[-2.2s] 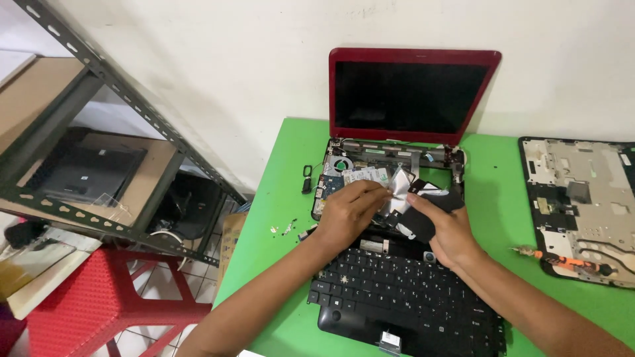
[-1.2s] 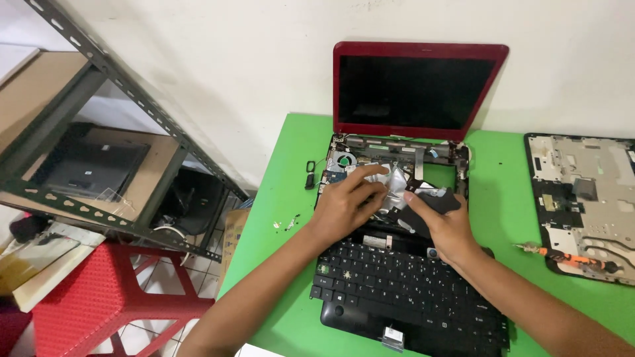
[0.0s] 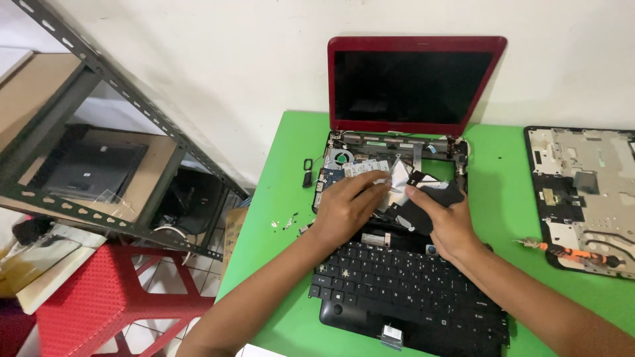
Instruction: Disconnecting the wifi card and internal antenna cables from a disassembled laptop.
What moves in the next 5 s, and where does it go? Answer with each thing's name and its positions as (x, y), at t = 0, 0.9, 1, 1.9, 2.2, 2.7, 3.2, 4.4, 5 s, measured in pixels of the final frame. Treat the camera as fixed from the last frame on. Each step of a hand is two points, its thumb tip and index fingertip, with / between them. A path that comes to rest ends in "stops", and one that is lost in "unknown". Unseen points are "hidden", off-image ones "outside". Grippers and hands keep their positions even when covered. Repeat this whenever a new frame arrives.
right hand: (405, 187)/(410, 187) (411, 182)/(418, 177) (409, 183)/(414, 175) (405, 195)/(408, 195) (403, 196)/(405, 197) (403, 196)/(405, 198) (405, 187)/(402, 189) (409, 192)/(412, 185) (405, 199)/(405, 194)

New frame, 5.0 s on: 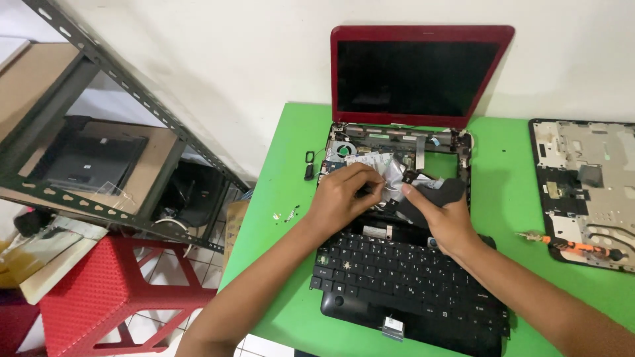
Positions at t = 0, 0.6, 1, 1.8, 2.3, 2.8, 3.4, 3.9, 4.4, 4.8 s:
black cloth: (432, 198) (430, 200) (432, 197) (432, 199) (433, 198) (435, 195) (434, 193) (436, 193) (436, 195) (461, 182)
silver foil drive cover: (391, 176) (392, 180) (395, 176) (394, 177) (395, 175) (399, 172) (399, 172) (400, 172) (393, 172) (372, 155)
left hand: (384, 185)/(382, 183) (380, 185)/(380, 184) (382, 179)/(385, 176) (385, 181)/(382, 179) (384, 183)/(382, 179) (387, 182)/(390, 179) (385, 181)/(387, 180) (387, 181)/(389, 180) (386, 181)/(386, 168) (356, 154)/(351, 144)
right hand: (408, 193)/(408, 187) (407, 195)/(408, 184) (408, 187)/(408, 182) (409, 192)/(409, 180) (408, 186)/(405, 180) (410, 183)/(408, 182) (410, 183)/(412, 177) (410, 181)/(414, 182) (410, 182)/(411, 173) (443, 160)/(441, 158)

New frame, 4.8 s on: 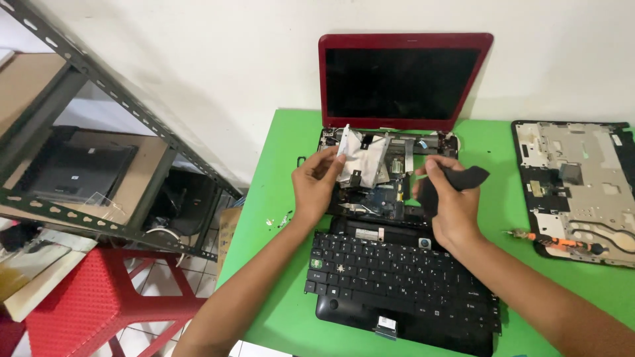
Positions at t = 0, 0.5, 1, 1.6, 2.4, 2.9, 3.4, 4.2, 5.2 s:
black cloth: (449, 183) (476, 160) (441, 169) (436, 173) (427, 180) (426, 163) (423, 180) (397, 193) (397, 192)
left hand: (346, 158)/(341, 149) (349, 162)/(334, 142) (371, 187)/(367, 170) (367, 183)/(362, 169) (382, 175)/(380, 166) (370, 171)/(363, 163) (370, 173)/(366, 151) (371, 171)/(366, 173) (372, 171)/(369, 174)
right hand: (430, 163)/(429, 160) (492, 132)/(458, 148) (458, 157)/(433, 153) (414, 176)/(418, 176) (404, 183)/(402, 174) (421, 170)/(427, 147) (406, 188)/(406, 174) (408, 209)/(389, 180) (422, 201)/(392, 182)

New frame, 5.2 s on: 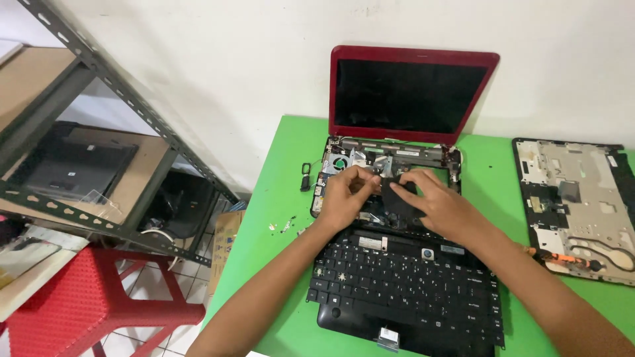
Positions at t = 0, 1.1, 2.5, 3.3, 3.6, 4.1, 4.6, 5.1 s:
black cloth: (402, 201) (407, 202) (453, 158) (454, 172) (447, 167) (442, 172) (422, 195) (386, 237)
left hand: (380, 179)/(376, 183) (382, 181)/(378, 182) (386, 185)/(392, 180) (399, 201)/(400, 199) (388, 192)/(373, 195) (379, 207)/(362, 217) (367, 206)/(357, 216) (372, 206)/(354, 218)
right hand: (426, 211)/(397, 191) (430, 207)/(393, 189) (443, 163)/(440, 156) (448, 167)/(436, 164) (435, 168)/(440, 156) (430, 172)/(435, 162) (408, 198)/(406, 187) (388, 233)/(381, 235)

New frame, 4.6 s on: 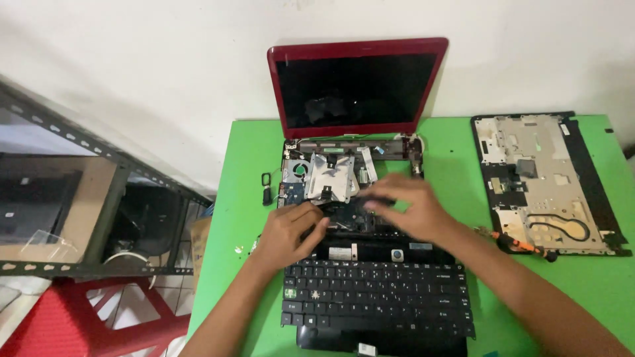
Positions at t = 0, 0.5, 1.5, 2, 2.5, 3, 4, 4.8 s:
black cloth: (382, 201) (352, 247) (368, 247) (406, 245) (412, 247) (442, 255) (417, 255) (403, 273)
black laptop keyboard: (377, 297) (377, 297) (377, 297) (377, 297) (377, 297) (375, 303) (370, 315) (372, 316)
left hand: (328, 222)/(319, 232) (333, 220)/(317, 234) (335, 224)/(316, 237) (332, 222)/(314, 238) (335, 226)/(315, 235) (345, 348)/(343, 279) (345, 326)/(341, 284) (345, 319)/(328, 284)
right hand: (369, 205)/(365, 195) (354, 243)/(347, 245) (369, 248)/(360, 248) (411, 249)/(398, 246) (413, 250)/(401, 242) (432, 264)/(427, 244) (426, 262)/(419, 261) (411, 276)/(402, 269)

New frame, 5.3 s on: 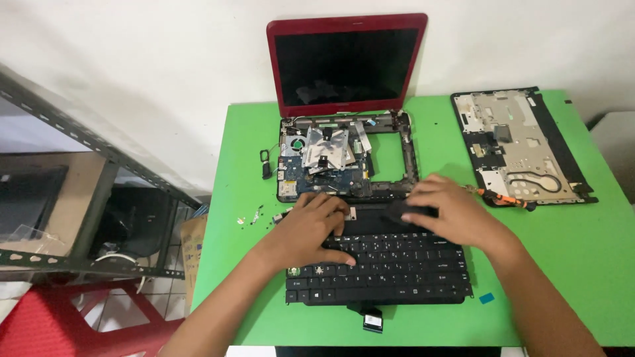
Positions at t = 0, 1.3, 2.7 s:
black cloth: (407, 212) (405, 238) (322, 235)
black laptop keyboard: (377, 268) (345, 155) (316, 132)
left hand: (353, 265)/(334, 236) (308, 171)/(304, 182) (287, 158)/(289, 173)
right hand: (410, 219)/(407, 212) (388, 241)/(391, 235) (325, 244)/(325, 239)

